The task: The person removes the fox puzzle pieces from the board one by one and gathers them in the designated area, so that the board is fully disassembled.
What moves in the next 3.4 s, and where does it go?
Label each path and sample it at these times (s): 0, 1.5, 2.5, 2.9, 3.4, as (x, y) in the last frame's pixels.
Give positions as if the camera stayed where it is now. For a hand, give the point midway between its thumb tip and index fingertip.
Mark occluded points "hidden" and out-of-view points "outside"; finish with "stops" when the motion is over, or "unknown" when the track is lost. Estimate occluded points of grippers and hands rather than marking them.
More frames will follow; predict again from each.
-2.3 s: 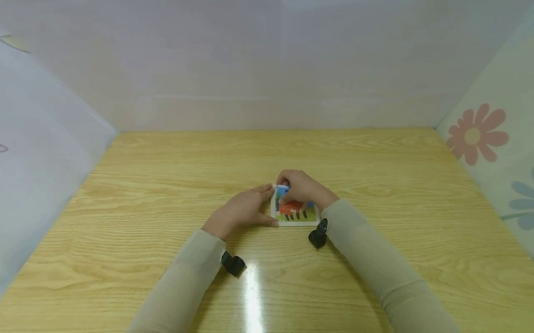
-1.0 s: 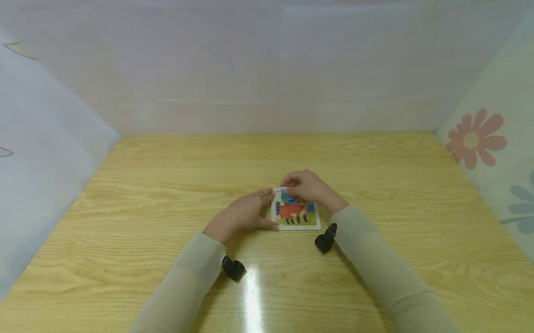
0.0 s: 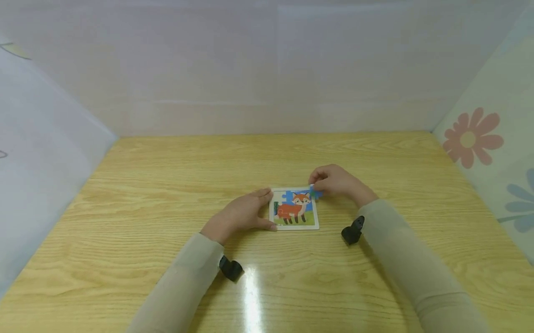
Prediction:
right hand: (305, 186) (311, 188) (294, 186) (284, 194) (279, 197)

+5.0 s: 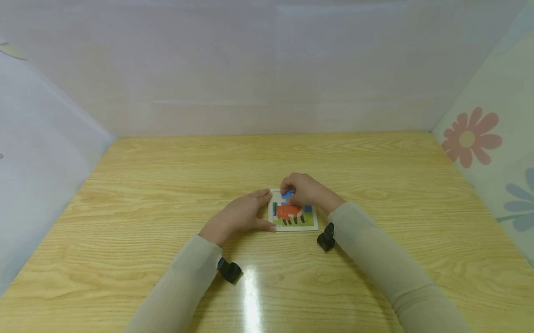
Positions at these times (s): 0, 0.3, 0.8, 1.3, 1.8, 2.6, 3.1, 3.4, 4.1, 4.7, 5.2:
blue sky puzzle piece: (288, 195) (288, 195) (288, 194) (289, 195) (288, 196) (288, 195) (289, 196) (289, 197) (289, 196) (292, 193) (300, 195)
right hand: (278, 200) (277, 199) (277, 199) (278, 200) (278, 196) (281, 198) (282, 199) (282, 199) (281, 199) (281, 196) (290, 196)

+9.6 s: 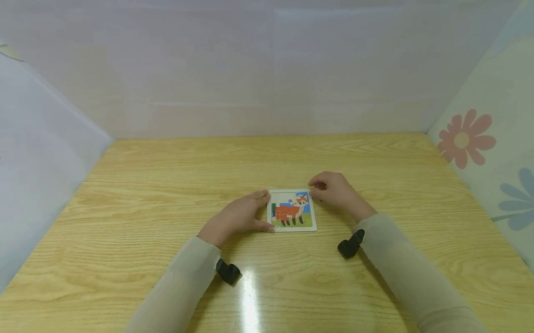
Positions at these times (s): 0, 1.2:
right hand: (303, 189) (289, 199)

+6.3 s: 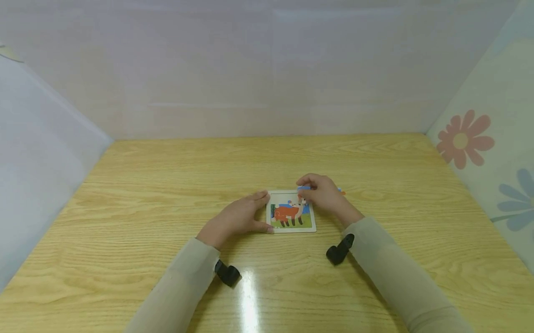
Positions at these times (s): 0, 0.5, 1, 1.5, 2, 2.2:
fox head puzzle piece: (304, 191) (307, 191) (313, 191) (323, 190) (334, 189) (337, 189)
right hand: (291, 188) (294, 187) (302, 186) (311, 185) (322, 185) (325, 184)

